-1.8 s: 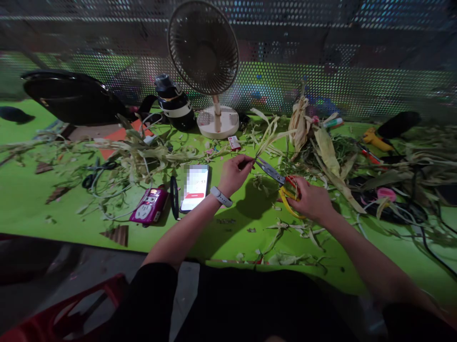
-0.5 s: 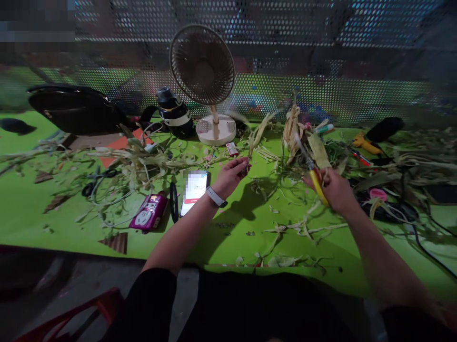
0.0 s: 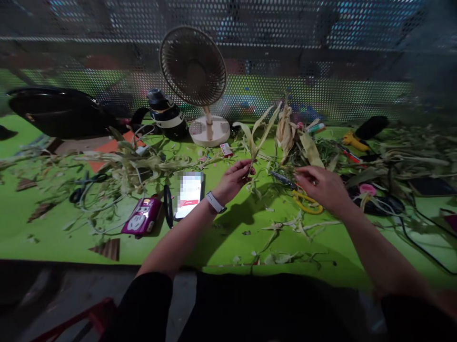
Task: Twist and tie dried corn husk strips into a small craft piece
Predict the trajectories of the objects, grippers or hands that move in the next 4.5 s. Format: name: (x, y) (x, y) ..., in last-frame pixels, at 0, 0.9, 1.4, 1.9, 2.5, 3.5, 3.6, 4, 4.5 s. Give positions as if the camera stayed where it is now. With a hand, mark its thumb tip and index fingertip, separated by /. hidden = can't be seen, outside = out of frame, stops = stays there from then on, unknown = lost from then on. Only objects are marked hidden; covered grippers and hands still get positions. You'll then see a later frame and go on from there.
twisted corn husk craft piece: (254, 155) (244, 168) (248, 166) (241, 179) (238, 172) (237, 173) (236, 173) (235, 169) (242, 174)
left hand: (251, 169)/(251, 164) (243, 174)/(248, 176) (249, 180)/(252, 181) unknown
right hand: (295, 177)/(295, 173) (250, 163)/(255, 166) (253, 156)/(256, 147) (230, 199)/(224, 195) (248, 171)/(244, 164) (248, 181)/(244, 181) (247, 183)/(243, 183) (241, 194)/(241, 190) unknown

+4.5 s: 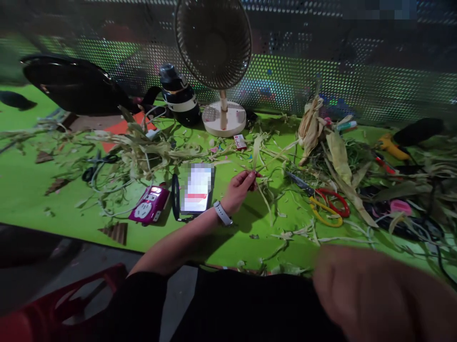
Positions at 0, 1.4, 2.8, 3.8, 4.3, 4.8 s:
twisted corn husk craft piece: (256, 173) (247, 170) (258, 166) (249, 169) (256, 169) (251, 172)
left hand: (257, 174)/(259, 179) (243, 163)/(254, 170) (258, 177)/(256, 169) (248, 167)/(244, 166) (256, 174)/(252, 171) (251, 172)/(248, 170)

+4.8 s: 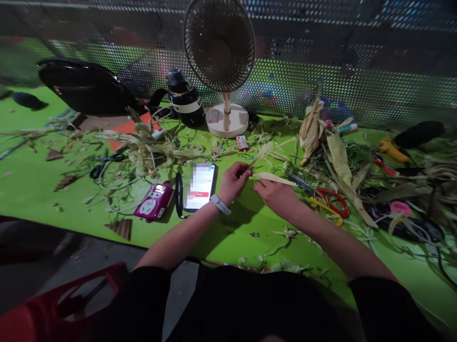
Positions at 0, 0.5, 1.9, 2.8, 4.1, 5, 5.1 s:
right hand: (260, 188)/(257, 189) (258, 190)/(254, 191) (262, 170)/(262, 172) (263, 166)/(263, 168) (263, 167)/(264, 167) (256, 183)/(253, 180) (254, 186)/(247, 175)

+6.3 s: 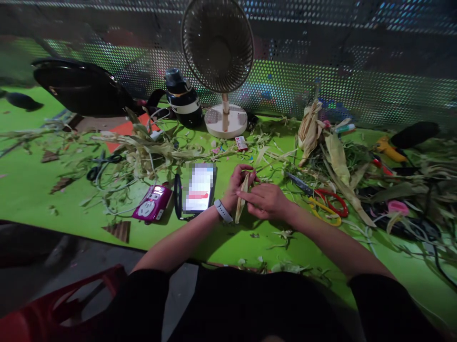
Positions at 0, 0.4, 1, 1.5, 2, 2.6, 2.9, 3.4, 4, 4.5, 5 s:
twisted corn husk craft piece: (248, 178) (253, 174) (253, 172) (253, 174) (253, 170) (259, 168) (262, 167) (263, 170) (260, 167) (258, 175) (254, 176)
left hand: (258, 175)/(252, 170) (253, 169)/(249, 169) (251, 170)/(249, 167) (251, 168)/(249, 170) (252, 169)/(251, 168) (256, 172)/(256, 167) (258, 174)/(258, 170) (262, 180)/(260, 175) (258, 176)/(254, 173) (256, 173)/(253, 170) (253, 171)/(250, 171)
right hand: (249, 202)/(235, 193) (258, 181)/(262, 186) (255, 175)/(261, 174) (257, 179)/(256, 176) (256, 180)/(253, 177) (259, 171)/(259, 172) (262, 168)/(262, 170) (262, 173)/(260, 172) (259, 169)/(258, 172) (260, 179)/(262, 180) (259, 182)/(260, 183)

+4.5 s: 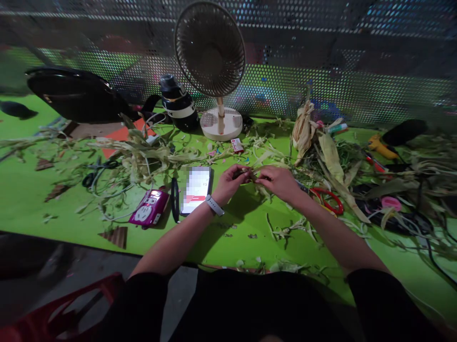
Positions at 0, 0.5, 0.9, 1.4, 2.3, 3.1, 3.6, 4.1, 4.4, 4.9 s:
right hand: (256, 180)/(258, 181) (255, 183)/(256, 184) (261, 188)/(255, 187) (274, 177)/(267, 178) (278, 174)/(272, 156) (280, 171)/(275, 163) (265, 172)/(265, 169) (256, 176)/(257, 177) (254, 176)/(257, 176) (255, 177)/(256, 171)

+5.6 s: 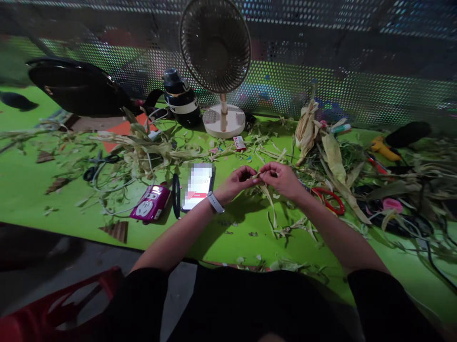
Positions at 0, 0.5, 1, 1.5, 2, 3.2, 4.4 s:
twisted corn husk craft piece: (259, 177) (258, 176) (255, 171) (256, 172) (260, 178) (260, 175) (264, 186)
left hand: (260, 182)/(255, 176) (255, 175)/(250, 173) (250, 170)/(247, 169) (252, 172)/(249, 170) (257, 178)/(255, 175) (256, 177)/(252, 173) (265, 190)/(260, 186)
right hand: (260, 176)/(260, 174) (259, 177)/(259, 162) (277, 166)/(270, 159) (271, 177)/(265, 174) (290, 199)/(274, 185) (263, 174)/(263, 176) (263, 176)/(264, 178)

